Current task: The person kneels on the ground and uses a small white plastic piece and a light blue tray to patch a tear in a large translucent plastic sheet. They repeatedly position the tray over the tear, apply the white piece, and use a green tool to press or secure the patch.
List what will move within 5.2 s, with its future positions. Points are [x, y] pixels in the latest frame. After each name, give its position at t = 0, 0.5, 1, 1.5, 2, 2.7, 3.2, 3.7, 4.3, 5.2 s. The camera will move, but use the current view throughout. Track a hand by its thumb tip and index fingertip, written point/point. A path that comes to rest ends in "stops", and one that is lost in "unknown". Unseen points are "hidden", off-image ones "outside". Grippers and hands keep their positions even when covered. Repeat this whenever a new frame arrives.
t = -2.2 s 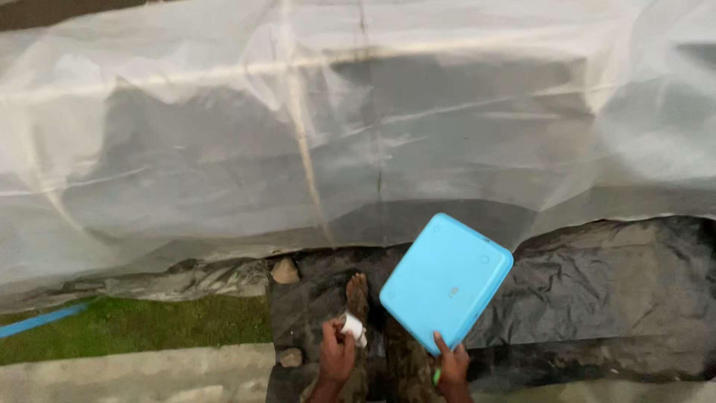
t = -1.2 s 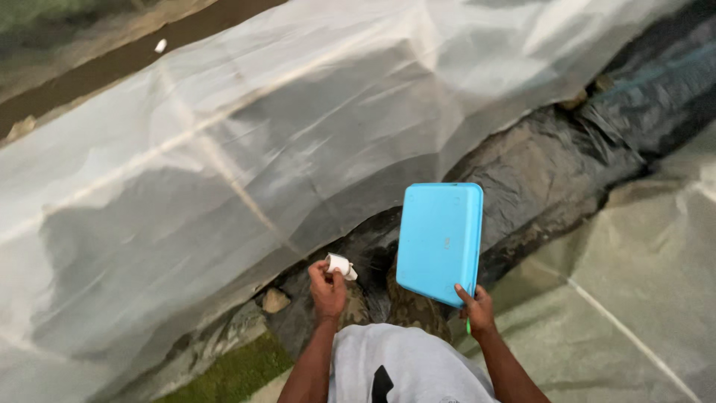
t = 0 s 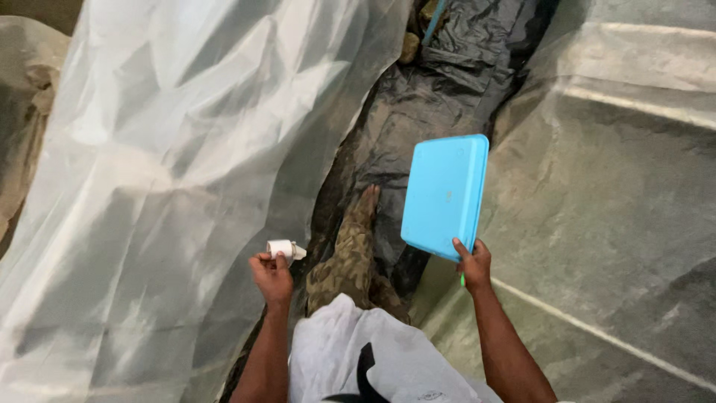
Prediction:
light blue plastic tray: [445, 196] [515, 110] outside outside outside outside outside outside outside outside
small white tape roll: [281, 250] [339, 115] [441, 33] outside outside outside outside outside [461, 43] [399, 83]
green-handled scissors: [463, 279] [540, 187] [596, 61] outside outside outside outside outside outside outside
large translucent plastic sheet: [190, 179] [190, 179] [190, 179] [190, 179] [190, 179] [190, 179] [190, 179] [190, 179] [190, 179] outside
left hand: [280, 252]/[270, 255] [338, 120]/[331, 124] [438, 35]/[432, 38] outside outside outside outside outside [448, 51]/[451, 48] [387, 62]/[387, 63]
right hand: [455, 239]/[459, 244] [533, 151]/[545, 154] [583, 22]/[589, 32] outside outside outside outside outside outside outside

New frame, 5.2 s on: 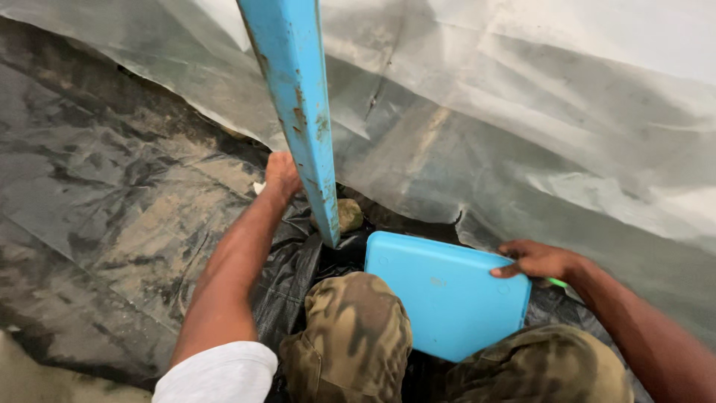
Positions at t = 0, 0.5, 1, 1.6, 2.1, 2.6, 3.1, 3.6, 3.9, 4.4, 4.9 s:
light blue plastic tray: [447, 293] [423, 282] [423, 257] [454, 103] outside [453, 8] [446, 27] [435, 42] [431, 54] stops
small white tape roll: [260, 188] [258, 197] hidden hidden hidden [276, 209] [292, 193] [276, 174] [264, 160] [238, 129] [365, 86]
green-handled scissors: [555, 281] [526, 289] [519, 286] hidden hidden hidden hidden hidden hidden hidden [437, 132]
large translucent plastic sheet: [470, 112] [466, 131] [461, 130] [452, 143] [431, 105] [440, 98] [456, 87] [447, 82] [438, 85] [441, 51] [441, 51]
left hand: [299, 171]/[299, 172] [299, 179]/[292, 172] [273, 152]/[265, 147] [271, 185]/[255, 197] [308, 184]/[303, 181] [320, 181]/[314, 176] [325, 161]/[321, 163] [315, 183]/[308, 164] [309, 183]/[298, 170] [237, 104]/[215, 93] [344, 83]/[343, 53]
right hand: [494, 275]/[498, 265] [477, 274]/[477, 282] [474, 263]/[473, 263] [489, 183]/[487, 178] [515, 156]/[512, 156] [471, 179]/[470, 180] [470, 183]/[468, 186] [464, 178]/[463, 181] [461, 202]/[459, 206] [528, 279]/[524, 285] [389, 86]/[385, 73]

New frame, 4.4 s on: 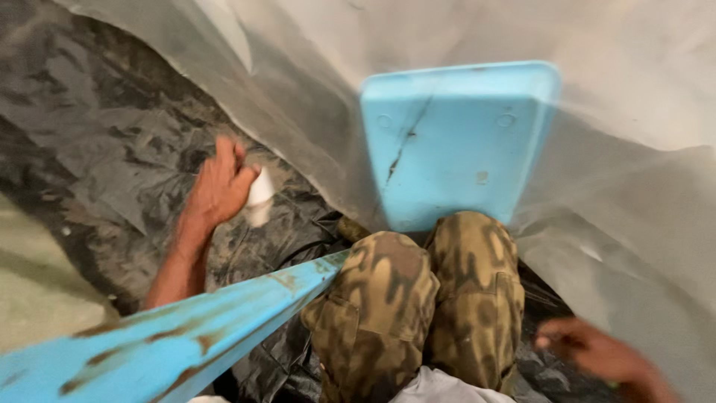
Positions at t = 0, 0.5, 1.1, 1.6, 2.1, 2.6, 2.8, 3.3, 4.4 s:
small white tape roll: [258, 188] [373, 185] [393, 209] [390, 197] [378, 191] [381, 184] stops
green-handled scissors: hidden [444, 241] [448, 218] hidden hidden hidden hidden hidden hidden
left hand: [257, 165]/[237, 152] [349, 186]/[350, 154] [390, 223]/[392, 206] [383, 199]/[380, 201] [382, 184]/[372, 183] [386, 174]/[376, 176] [387, 173]/[376, 174] stops
right hand: [539, 341]/[535, 343] [398, 187]/[399, 164] [406, 198]/[413, 200] [403, 183]/[407, 186] [400, 168]/[406, 167] [398, 166]/[406, 163] [398, 165]/[408, 158] [404, 161]/[416, 150] [401, 166]/[420, 164]

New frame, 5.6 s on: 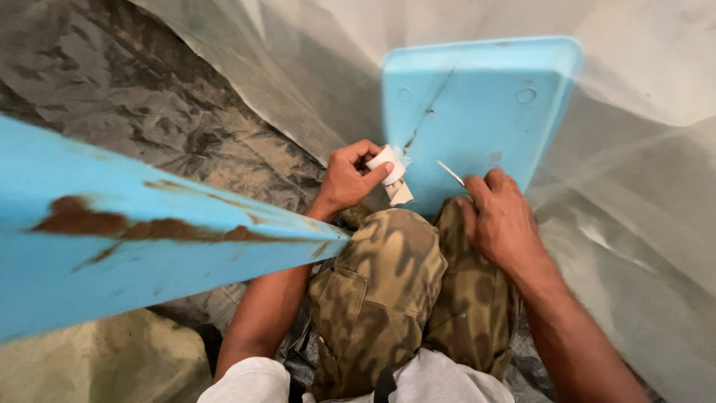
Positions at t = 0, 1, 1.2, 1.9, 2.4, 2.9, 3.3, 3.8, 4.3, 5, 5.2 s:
small white tape roll: [386, 165] [389, 164] [387, 166] [388, 168] [387, 166] [386, 167] [385, 166] [363, 177] stops
green-handled scissors: [461, 182] [438, 190] [437, 189] [432, 191] [422, 187] [420, 185] [417, 182] [404, 174] [429, 180] [411, 172] [424, 179]
left hand: [390, 164]/[387, 160] [392, 166]/[387, 133] [391, 167]/[388, 133] [388, 167]/[388, 133] [387, 167]/[391, 134] [386, 167]/[390, 136] [384, 168]/[389, 130] [364, 180]/[358, 120] [373, 138]/[374, 149] [373, 133]/[380, 137] [372, 136]/[379, 144]
right hand: [465, 195]/[466, 179] [445, 216]/[440, 204] [442, 204]/[445, 206] [436, 210]/[437, 207] [424, 205]/[420, 198] [423, 203]/[417, 198] [418, 200]/[417, 194] [408, 195]/[404, 183] [438, 172]/[419, 141] [424, 164]/[395, 130] [436, 172]/[404, 140]

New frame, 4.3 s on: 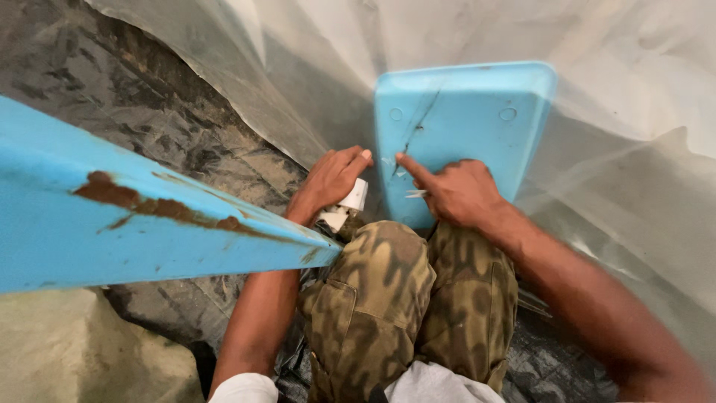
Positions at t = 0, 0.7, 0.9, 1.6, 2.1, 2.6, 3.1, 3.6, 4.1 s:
small white tape roll: [354, 194] [357, 189] [355, 191] [378, 177] [391, 175] [396, 161] [397, 150] [401, 145] [400, 143]
green-handled scissors: [417, 194] [401, 187] [413, 193] [440, 204] [443, 184] [437, 146] [438, 132] [438, 127] [441, 116]
left hand: [364, 154]/[366, 164] [364, 149]/[371, 153] [362, 152]/[370, 160] [363, 159]/[372, 152] [381, 182]/[389, 163] [395, 158]/[394, 156] [406, 145]/[395, 140] [410, 136]/[397, 135] [410, 136]/[395, 133]
right hand: [426, 186]/[408, 157] [413, 178]/[385, 147] [425, 186]/[394, 155] [407, 179]/[406, 173] [407, 172]/[413, 175] [420, 149]/[430, 151] [427, 128]/[440, 132] [426, 124]/[438, 128] [428, 120]/[448, 112]

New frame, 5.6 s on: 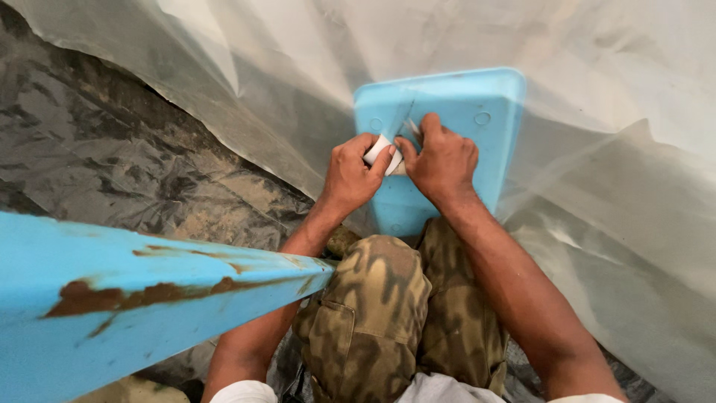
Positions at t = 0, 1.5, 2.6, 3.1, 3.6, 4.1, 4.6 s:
green-handled scissors: [416, 132] [469, 199] [428, 188] [421, 184] stops
left hand: [391, 146]/[377, 151] [381, 165]/[379, 166] stops
right hand: [400, 141]/[426, 135] [457, 202]/[452, 188] [436, 207]/[430, 202] [428, 202]/[423, 197] stops

